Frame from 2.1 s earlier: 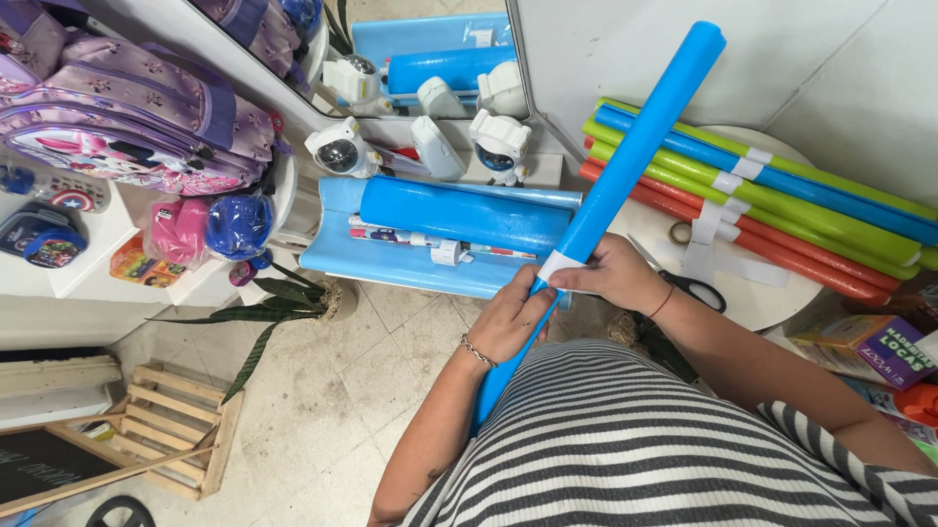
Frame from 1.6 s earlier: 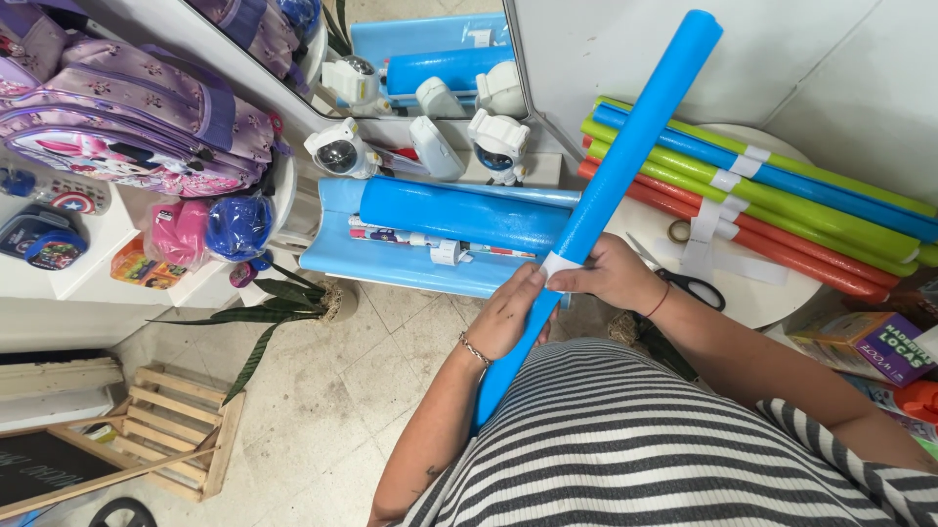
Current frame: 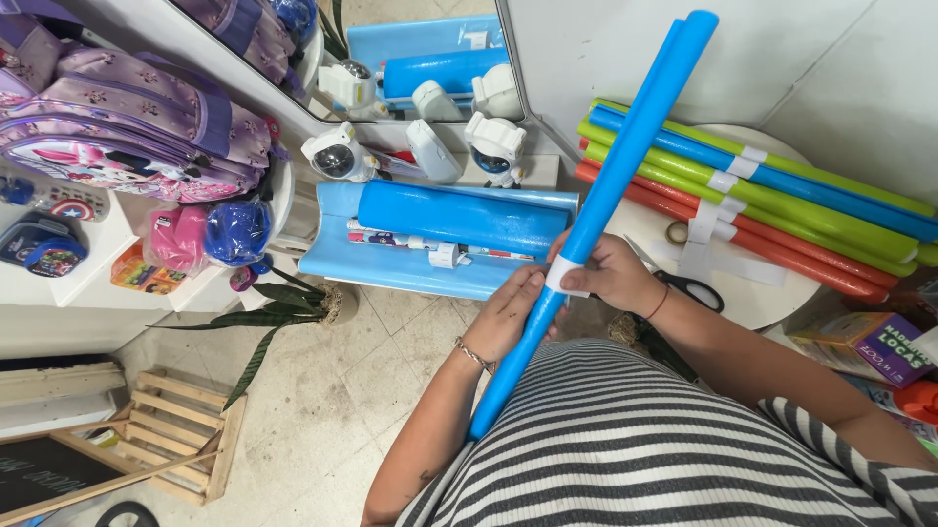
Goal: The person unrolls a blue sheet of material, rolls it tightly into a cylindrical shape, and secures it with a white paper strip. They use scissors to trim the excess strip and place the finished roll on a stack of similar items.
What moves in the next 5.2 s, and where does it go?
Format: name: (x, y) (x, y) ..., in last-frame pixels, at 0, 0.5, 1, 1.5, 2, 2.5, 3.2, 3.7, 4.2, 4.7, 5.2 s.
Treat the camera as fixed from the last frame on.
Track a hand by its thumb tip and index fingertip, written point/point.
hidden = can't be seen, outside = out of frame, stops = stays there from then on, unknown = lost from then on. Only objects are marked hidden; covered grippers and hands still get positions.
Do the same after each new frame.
blue roll bundle with white paper band: (583, 237) (579, 236) (576, 239) (562, 251) (592, 260) (604, 265) (599, 252) (592, 241) (599, 241) (620, 245) (600, 234)
left hand: (542, 274)/(562, 281) (547, 281)/(566, 287) (552, 291)/(552, 285) (542, 306)/(538, 296) (564, 306)/(561, 297) (574, 313)/(570, 303) (575, 303)/(570, 291) (572, 291)/(563, 279) (575, 285)/(569, 280) (581, 293)/(592, 319) (563, 278)/(572, 277)
right hand: (560, 280)/(552, 252) (562, 286)/(546, 254) (563, 282)/(555, 265) (664, 245)/(669, 228) (720, 331)/(758, 326) (729, 333)/(730, 327) (730, 300)/(728, 304) (589, 289)/(586, 285) (585, 282)/(591, 279) (589, 305)/(581, 283) (601, 292)/(602, 284)

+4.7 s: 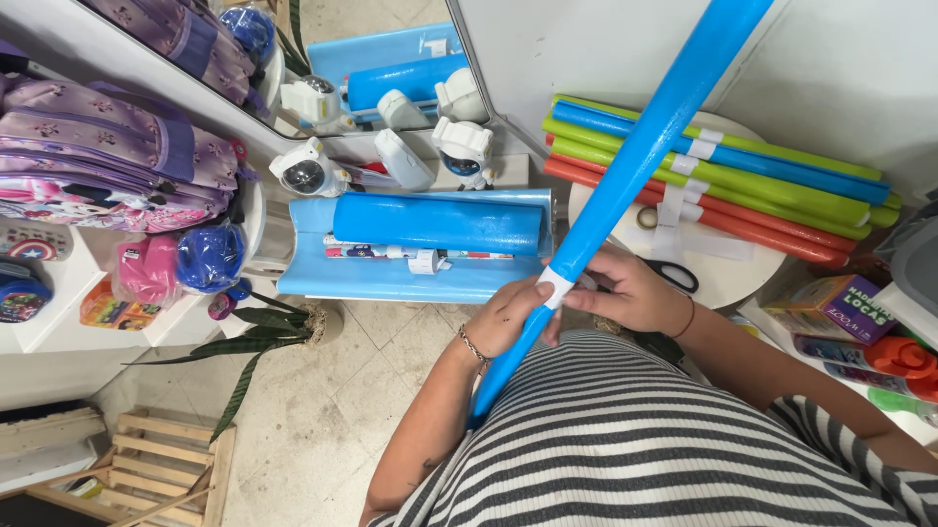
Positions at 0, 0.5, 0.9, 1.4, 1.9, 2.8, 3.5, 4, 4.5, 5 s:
blue roll bundle with white paper band: (589, 231) (569, 223) (575, 226) (571, 214) (573, 219) (565, 216) (564, 221) (562, 227) (545, 230) (535, 228)
left hand: (556, 281)/(570, 307) (537, 269)/(547, 268) (530, 272)/(547, 272) (545, 274)/(538, 263) (529, 265)/(540, 254) (542, 275)/(530, 248) (536, 278)/(538, 248) (536, 283)/(531, 257) (548, 287)/(522, 256) (534, 280)/(510, 254)
right hand: (566, 294)/(556, 273) (576, 279)/(577, 271) (566, 270)/(573, 277) (567, 278)/(574, 278) (564, 271)/(571, 272) (554, 277)/(576, 275) (562, 283)/(559, 274) (563, 270)/(572, 271) (560, 288)/(562, 285) (654, 287)/(668, 268)

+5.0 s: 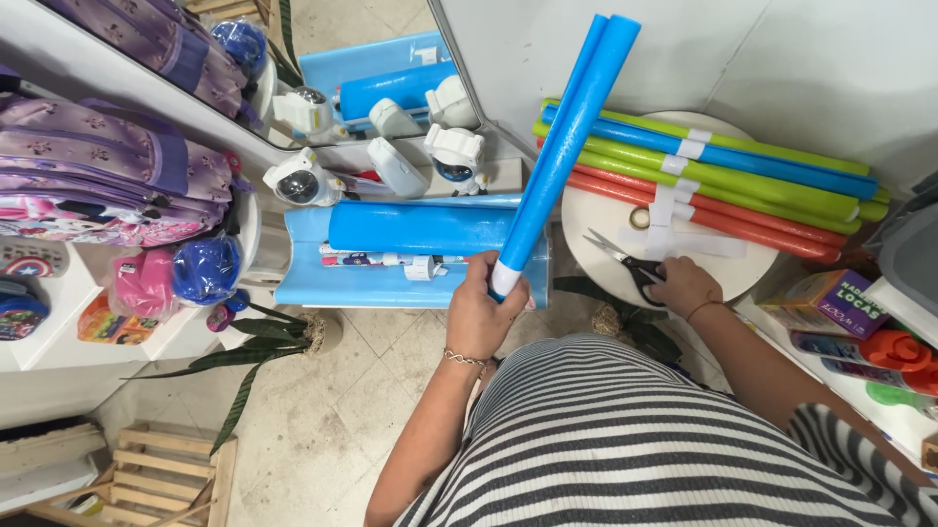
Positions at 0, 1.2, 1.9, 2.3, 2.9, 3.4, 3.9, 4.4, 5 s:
blue roll bundle with white paper band: (525, 234) (514, 236) (518, 242) (517, 238) (513, 232) (519, 226) (521, 231) (488, 225) (554, 235)
black-handled scissors: (635, 265) (616, 270) (606, 277) (600, 272) (605, 263) (609, 259) (629, 278) (632, 259) (634, 264)
left hand: (525, 285)/(501, 260) (523, 284)/(499, 261) (522, 293)/(504, 266) (518, 294)/(500, 266) (521, 284)/(503, 265) (521, 280)/(503, 258) (506, 281)/(486, 254) (508, 275)/(488, 255) (557, 286)/(537, 260)
right hand: (648, 289)/(661, 269) (654, 286)/(663, 266) (643, 286)/(648, 263) (640, 281)/(655, 264) (652, 270)/(668, 254) (655, 268)/(672, 252) (673, 286)/(698, 268) (639, 280)/(658, 277) (557, 291)/(557, 270)

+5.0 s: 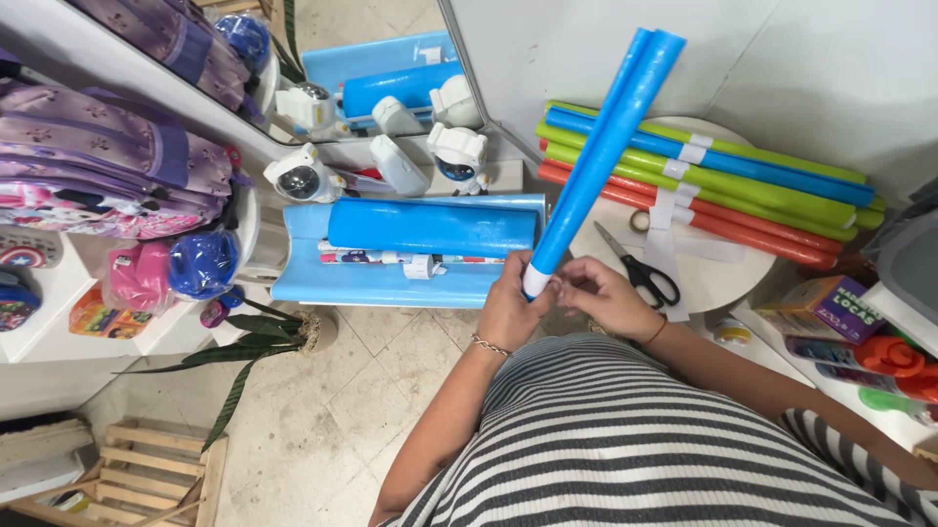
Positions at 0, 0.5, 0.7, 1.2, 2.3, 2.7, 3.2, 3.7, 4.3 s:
blue roll bundle with white paper band: (557, 237) (605, 228) (623, 234) (619, 240) (634, 228) (640, 221) (659, 146) (682, 82) (685, 70)
left hand: (559, 288)/(539, 261) (571, 289)/(553, 261) (576, 298)/(560, 270) (568, 309)/(556, 278) (597, 293)/(560, 237) (557, 309)/(547, 269) (496, 286)/(463, 248) (521, 313)/(503, 284) (530, 317)/(513, 291)
right hand: (558, 293)/(558, 273) (662, 294)/(663, 292) (709, 310)/(711, 314) (700, 302)/(707, 316) (567, 283)/(555, 270) (576, 254)/(573, 252) (675, 207)/(665, 224) (723, 146)/(706, 165) (719, 131)/(695, 150)

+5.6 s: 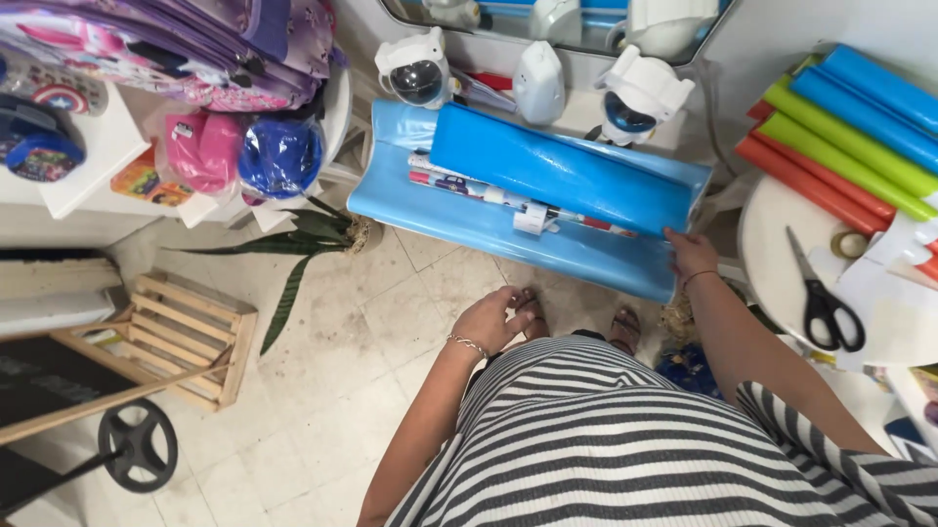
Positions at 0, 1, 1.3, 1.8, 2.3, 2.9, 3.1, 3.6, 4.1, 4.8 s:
blue sheet with white backing: (560, 173) (578, 132) (585, 125) (537, 197) (550, 147) (513, 231) (532, 269) (589, 460) outside (637, 455)
left hand: (533, 315)/(522, 293) (535, 219)/(534, 222) (519, 221)/(519, 219) (549, 258)/(581, 197) (562, 172)/(583, 163) (466, 245)/(479, 223) (490, 277)/(507, 264) (594, 432)/(601, 403) (564, 421)/(552, 358) (358, 401)/(322, 332)
right hand: (662, 224)/(680, 234) (687, 147)/(699, 163) (652, 137)/(673, 124) (616, 271)/(622, 263) (664, 241)/(690, 223) (686, 227)/(693, 238) (671, 270)/(729, 192) (737, 470)/(733, 444) outside outside/(910, 443)

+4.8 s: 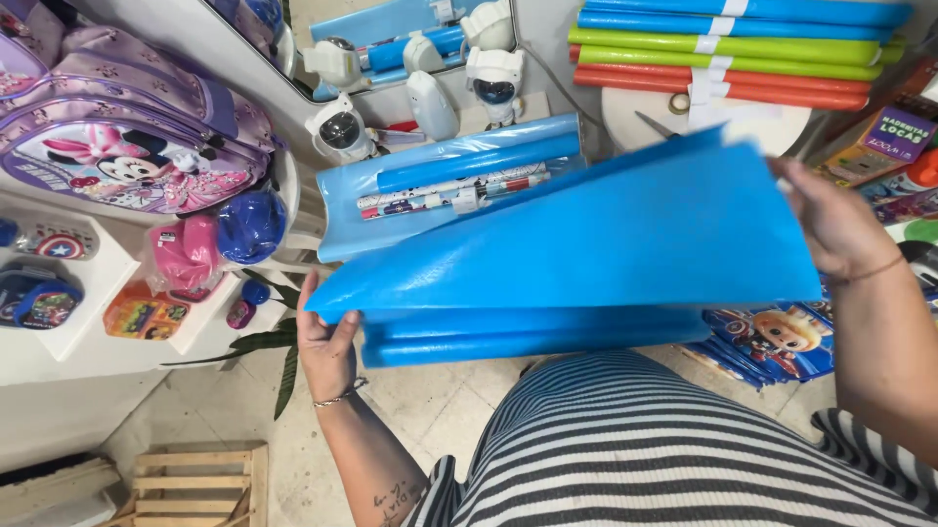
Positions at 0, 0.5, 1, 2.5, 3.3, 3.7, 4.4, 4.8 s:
blue sheet with white backing: (579, 249) (496, 286) (576, 264) (609, 322) (597, 344) (591, 335) (599, 340) (570, 345)
left hand: (355, 312)/(310, 275) (486, 273)/(475, 238) (466, 306)/(462, 293) (580, 329)/(578, 333) (545, 390)/(547, 364) (544, 377)/(534, 348) (535, 388)/(531, 366) (532, 382)/(535, 350)
right hand: (790, 165)/(755, 159) (563, 280)/(552, 253) (687, 265)/(672, 237) (624, 346)/(609, 319) (658, 345)/(634, 328) (661, 347)/(640, 323) (654, 342)/(644, 327) (661, 366)/(658, 352)

